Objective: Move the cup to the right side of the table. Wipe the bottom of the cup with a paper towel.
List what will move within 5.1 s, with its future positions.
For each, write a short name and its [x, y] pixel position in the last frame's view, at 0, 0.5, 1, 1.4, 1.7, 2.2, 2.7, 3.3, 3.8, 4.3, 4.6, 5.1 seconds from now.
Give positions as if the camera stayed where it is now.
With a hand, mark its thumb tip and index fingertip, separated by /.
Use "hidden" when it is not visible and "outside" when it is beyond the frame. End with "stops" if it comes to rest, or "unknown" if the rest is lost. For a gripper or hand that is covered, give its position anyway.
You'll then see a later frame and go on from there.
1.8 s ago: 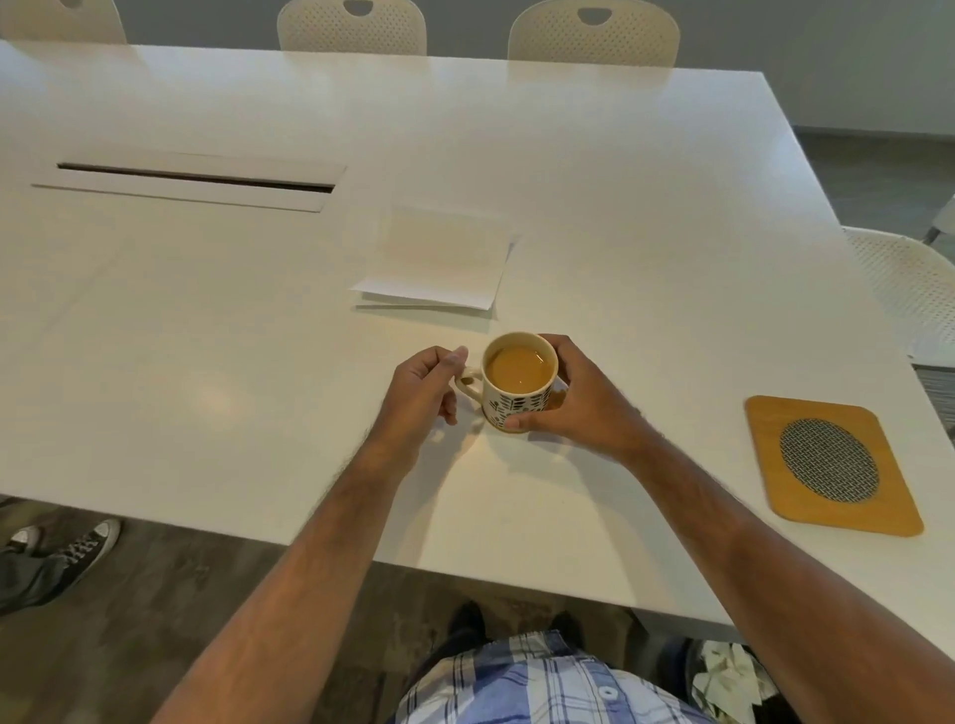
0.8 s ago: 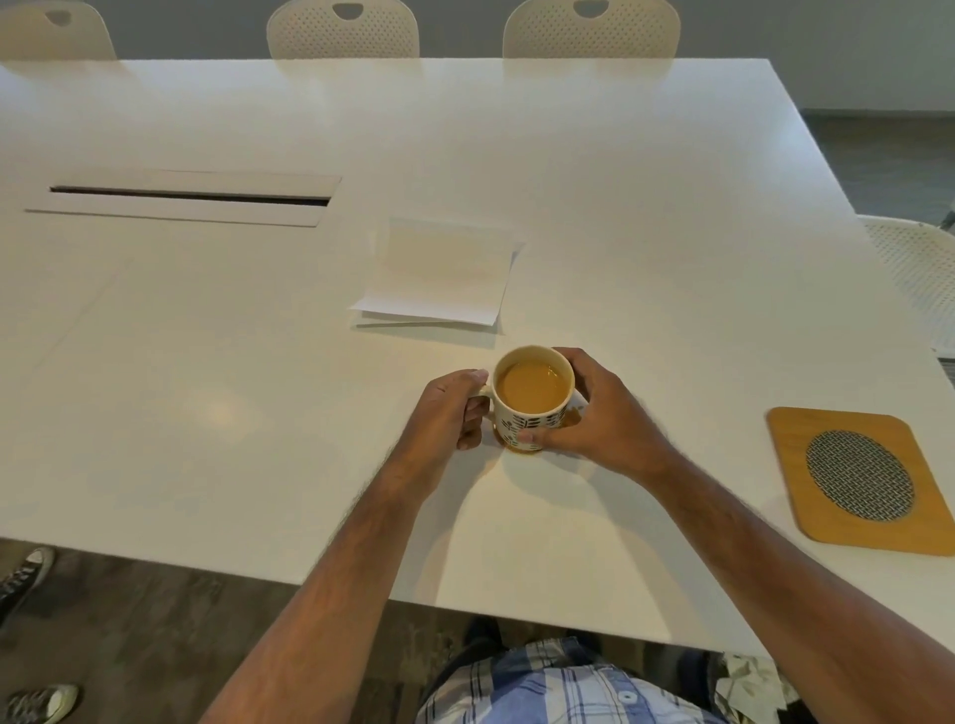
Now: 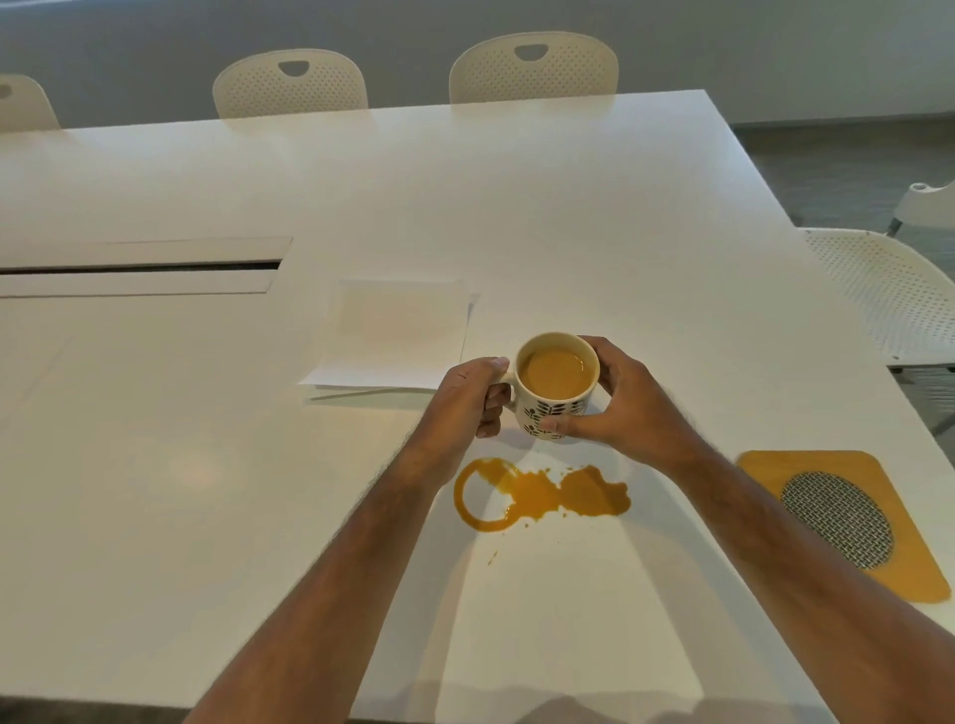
white mug with black leaf pattern: [554, 385] [603, 323] [633, 276] [639, 255] [637, 254] [630, 262] [627, 267] stops
left hand: [500, 362]/[499, 394] [548, 302]/[546, 328] [583, 258]/[580, 280] [592, 240]/[592, 258] [593, 241]/[595, 256] [587, 250]/[589, 264] [585, 254]/[589, 267] [589, 242]/[593, 272] [576, 255]/[566, 254] [532, 304]/[519, 285] [475, 342]/[470, 328] [411, 399]/[418, 373]
right hand: [545, 421]/[561, 341] [594, 355]/[609, 287] [625, 304]/[638, 242] [635, 280]/[642, 225] [635, 279]/[640, 228] [632, 279]/[633, 236] [627, 287]/[631, 242] [625, 294]/[641, 237] [629, 273]/[676, 214] [571, 334]/[601, 263] [540, 376]/[557, 308] [526, 387]/[542, 340]

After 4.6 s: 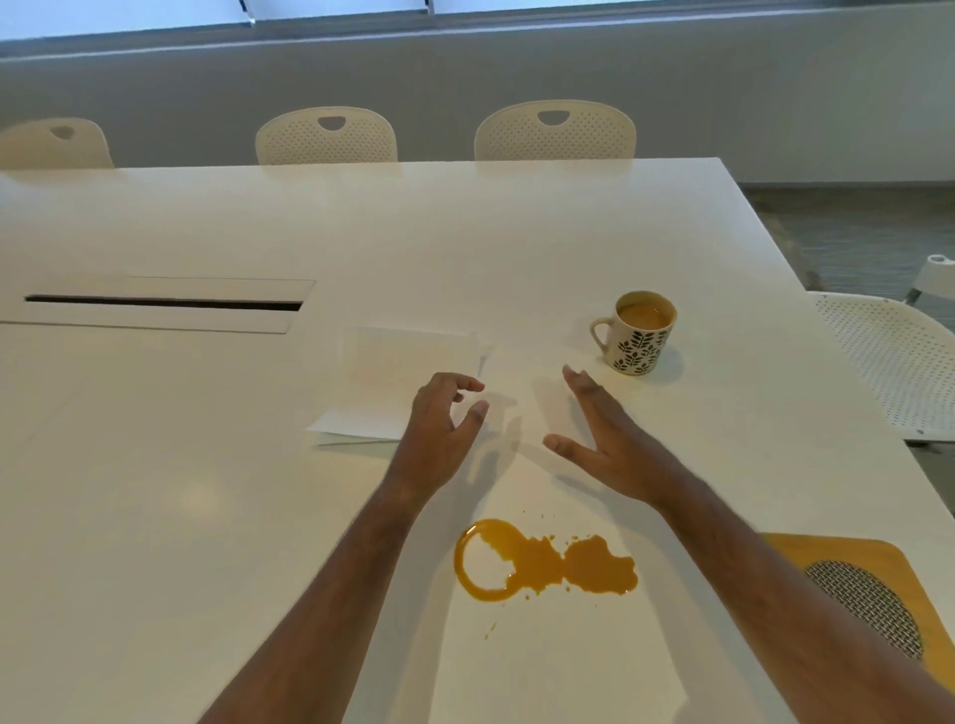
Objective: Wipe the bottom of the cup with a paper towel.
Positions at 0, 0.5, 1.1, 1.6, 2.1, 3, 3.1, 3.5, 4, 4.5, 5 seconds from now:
white paper towel: [400, 385] [400, 385] [406, 379] [387, 340] [439, 370] [501, 418] [504, 423] [516, 457] [549, 450] [593, 421] [715, 364]
left hand: [484, 401]/[480, 386] [417, 453]/[425, 426] [418, 417]/[424, 412] [359, 312]/[364, 309] [407, 288]/[416, 281] [478, 393]/[472, 386] [481, 407]/[479, 403] [484, 423]/[491, 415] [531, 415]/[532, 413] [583, 398]/[576, 377] [594, 342]/[588, 338]
right hand: [548, 439]/[567, 370] [532, 449]/[552, 400] [532, 455]/[550, 407] [514, 426]/[521, 389] [470, 385]/[470, 362] [514, 394]/[521, 364] [518, 395]/[528, 368] [543, 424]/[532, 415] [597, 431]/[581, 426] [615, 419]/[615, 395] [742, 358]/[736, 357]

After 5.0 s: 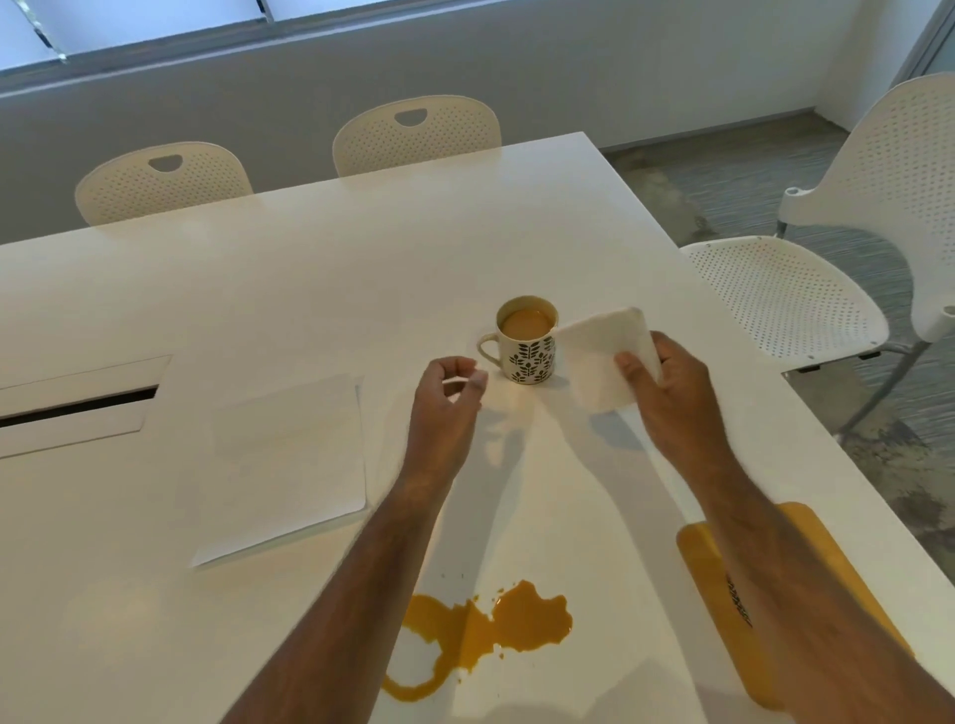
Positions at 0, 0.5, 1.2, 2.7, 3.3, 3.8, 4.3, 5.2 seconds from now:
white paper towel: [604, 361] [569, 306] [531, 291] [541, 304] [541, 316] [528, 300] [538, 321] [563, 328]
left hand: [476, 369]/[470, 364] [476, 327]/[492, 338] [481, 327]/[496, 349] [486, 328]/[503, 351] [484, 330]/[504, 347] stops
right hand: [623, 355]/[618, 354] [586, 300]/[569, 297] [545, 283]/[531, 300] [565, 314]/[549, 298] [560, 342]/[549, 312] [545, 298]/[527, 291] [554, 359]/[545, 319] [575, 334]/[546, 336]

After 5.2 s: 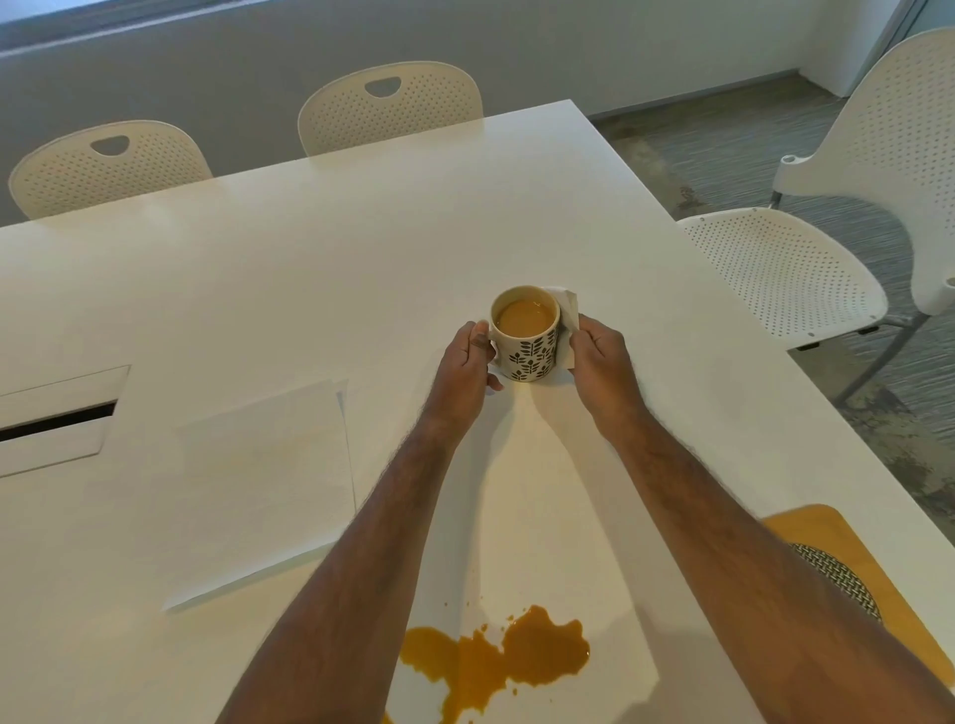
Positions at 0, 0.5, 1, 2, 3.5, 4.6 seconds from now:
white mug with black leaf pattern: [525, 333] [523, 333] [523, 332] [521, 306] [519, 295] [493, 292]
white paper towel: [564, 324] [554, 348] [549, 383] [599, 352] [551, 369] [494, 381]
left hand: [480, 324]/[500, 341] [478, 325]/[500, 341] [475, 325]/[495, 346] [471, 303]/[472, 328] [462, 293]/[468, 317] [440, 292]/[444, 312]
right hand: [577, 329]/[546, 333] [535, 379]/[547, 344] [559, 398]/[553, 371] [604, 379]/[600, 339] [561, 381]/[544, 350] [514, 378]/[490, 358]

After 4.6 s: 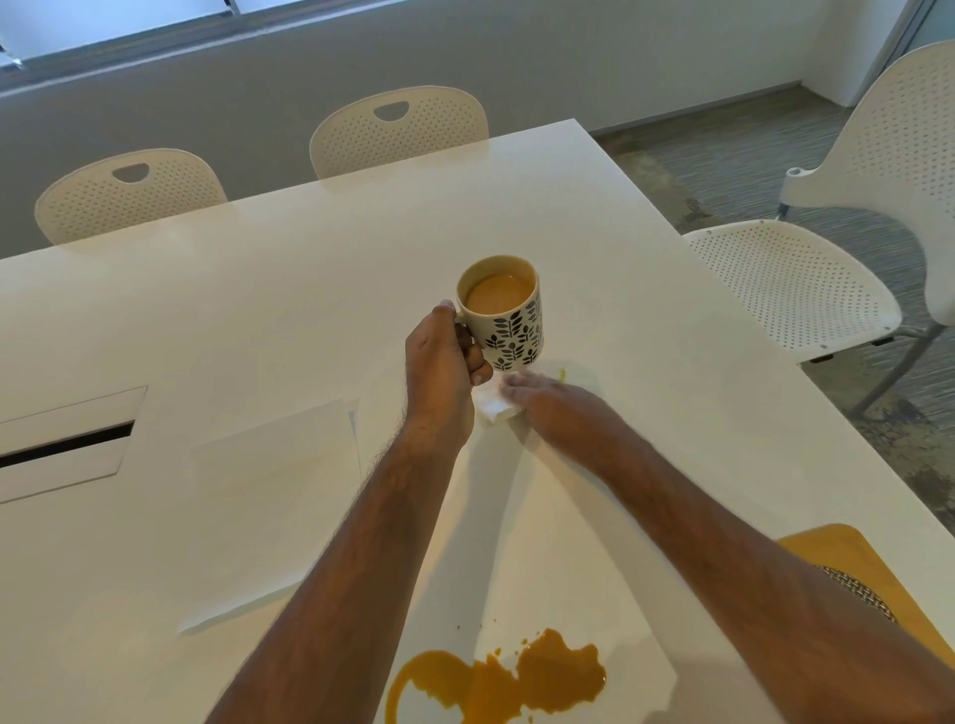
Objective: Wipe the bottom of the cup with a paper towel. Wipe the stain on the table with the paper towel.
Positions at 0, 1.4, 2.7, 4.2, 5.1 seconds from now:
white mug with black leaf pattern: [503, 312] [525, 338] [522, 345] stops
white paper towel: [504, 399] [520, 467] [566, 407] [555, 533] [588, 657]
left hand: [451, 312]/[455, 333] [481, 341]/[488, 353] [453, 357]/[456, 367] [322, 656]/[306, 582] [327, 665]/[319, 597]
right hand: [525, 395]/[500, 375] [554, 464]/[519, 444] [567, 414]/[573, 405] [600, 537]/[544, 526] [631, 677]/[592, 642]

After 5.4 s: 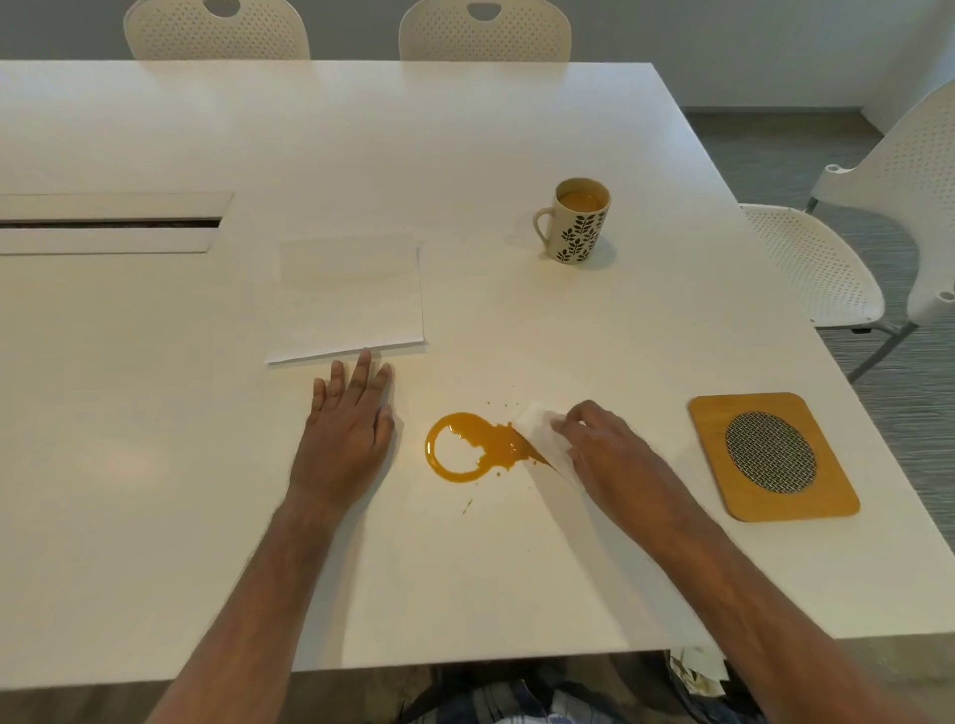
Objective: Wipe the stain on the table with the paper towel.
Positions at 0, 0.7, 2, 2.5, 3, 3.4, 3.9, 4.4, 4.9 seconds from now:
white paper towel: [548, 437] [531, 422] [468, 443] [447, 455] [464, 461] [525, 449] [546, 443] [546, 408] [526, 402]
left hand: [381, 409]/[382, 365] [356, 422]/[357, 378] stops
right hand: [577, 459]/[555, 431] [558, 409]/[541, 389] [490, 437]/[471, 428] [465, 446]/[447, 443] [485, 451]/[467, 448] [542, 432]/[525, 429] [570, 429]/[555, 422] [569, 402]/[562, 392] [551, 395]/[541, 384]

